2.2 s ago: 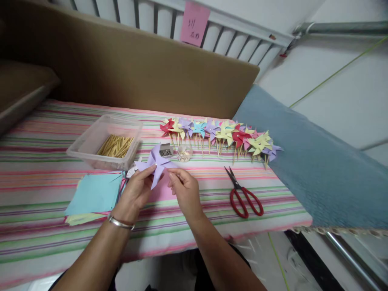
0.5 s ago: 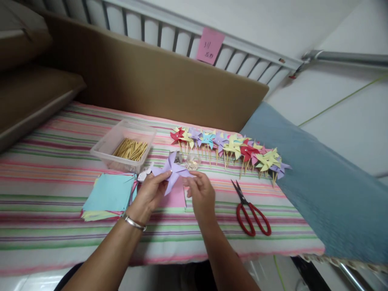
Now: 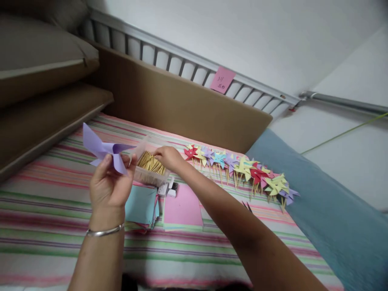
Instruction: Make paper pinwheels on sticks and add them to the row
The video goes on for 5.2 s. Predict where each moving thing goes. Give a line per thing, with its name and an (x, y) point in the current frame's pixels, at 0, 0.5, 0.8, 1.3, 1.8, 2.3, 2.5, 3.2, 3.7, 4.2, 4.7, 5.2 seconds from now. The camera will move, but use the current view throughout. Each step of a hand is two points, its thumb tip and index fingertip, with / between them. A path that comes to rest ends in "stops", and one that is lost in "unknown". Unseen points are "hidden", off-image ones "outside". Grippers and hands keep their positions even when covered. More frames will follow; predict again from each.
purple paper pinwheel: (107, 150) (108, 151) (121, 153) (172, 170) (189, 181) (183, 177) (183, 178) (184, 178) (186, 180) (207, 202) (212, 207) (211, 202)
thin wooden stick: hidden hidden (161, 148) (213, 189) (215, 194) (225, 194) (230, 193) (222, 191) (217, 196) (212, 193) stops
left hand: (111, 155)/(108, 158) (113, 154)/(109, 157) (129, 156)/(123, 159) (176, 172)/(172, 168) (195, 184)/(190, 180) (188, 180)/(180, 181) (188, 181)/(180, 182) (188, 183)/(184, 178) (191, 184)/(187, 179) (209, 203)/(207, 202) (214, 206)/(213, 206) (210, 201)/(211, 201)
right hand: (156, 156)/(152, 157) (136, 158)/(139, 157) (172, 154)/(169, 153) (211, 196)/(209, 195) (215, 201)/(211, 197) (226, 193)/(222, 196) (228, 192)/(224, 195) (220, 196)/(215, 184) (219, 193)/(213, 192) (213, 198)/(211, 198) stops

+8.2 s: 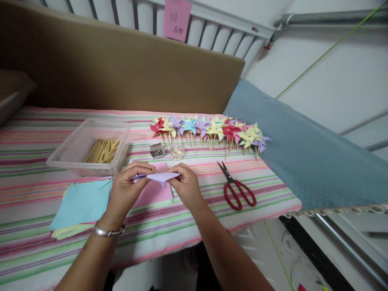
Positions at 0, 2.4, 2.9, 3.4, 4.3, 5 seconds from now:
purple paper pinwheel: (159, 177) (151, 175) (151, 175) (141, 166) (153, 159) (155, 159)
right hand: (165, 175)/(165, 177) (160, 176)/(161, 174) (159, 177)/(161, 175) (170, 175)/(169, 175) (173, 176)/(174, 182) (174, 176)/(174, 182)

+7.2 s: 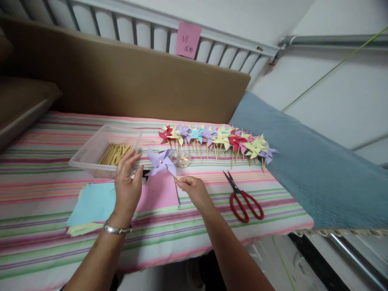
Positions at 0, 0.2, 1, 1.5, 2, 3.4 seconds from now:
purple paper pinwheel: (162, 162) (160, 169) (164, 165) (166, 159) (166, 160) (163, 175)
left hand: (144, 166)/(143, 155) (141, 166)/(147, 155) (146, 166)/(150, 164) (160, 173)/(161, 173) (156, 171)/(150, 158) (150, 172)/(156, 160)
right hand: (178, 182)/(179, 187) (181, 185)/(181, 190) (183, 183)/(184, 189) (183, 181)/(183, 186) (183, 180)/(183, 186) (188, 183)/(188, 189)

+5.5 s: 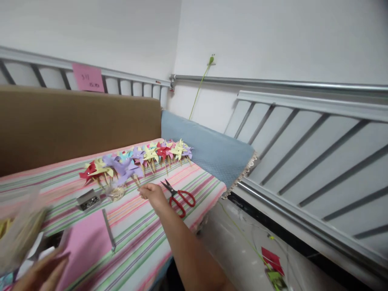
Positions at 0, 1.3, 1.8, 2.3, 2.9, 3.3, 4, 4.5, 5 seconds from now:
purple paper pinwheel: (125, 170) (172, 150) (172, 152) stops
thin wooden stick: (137, 183) (175, 161) (175, 163) stops
light blue paper square: outside outside outside outside outside outside outside outside (17, 278)
right hand: (138, 189)/(138, 193) (174, 164)/(175, 163) unknown

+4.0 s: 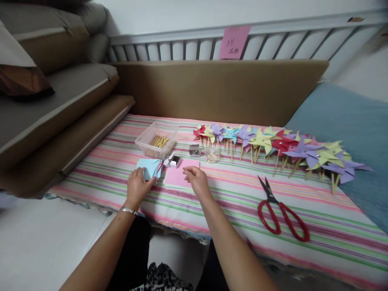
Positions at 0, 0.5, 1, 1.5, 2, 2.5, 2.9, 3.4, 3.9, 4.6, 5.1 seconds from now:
light blue paper square: (149, 167) (148, 167) (166, 163) (188, 158) (183, 156) (184, 158) (187, 158) (188, 157) (185, 158) (177, 149) (173, 146)
left hand: (154, 177)/(147, 169) (147, 170)/(147, 169) unknown
right hand: (185, 172)/(183, 170) (186, 172)/(183, 170) (204, 156)/(194, 158) (200, 156)/(199, 158) (205, 155)/(198, 160) (198, 159)/(198, 162) (194, 160)/(195, 166) (196, 159)/(196, 164) (198, 158)/(197, 163) (268, 215)/(274, 211) unknown

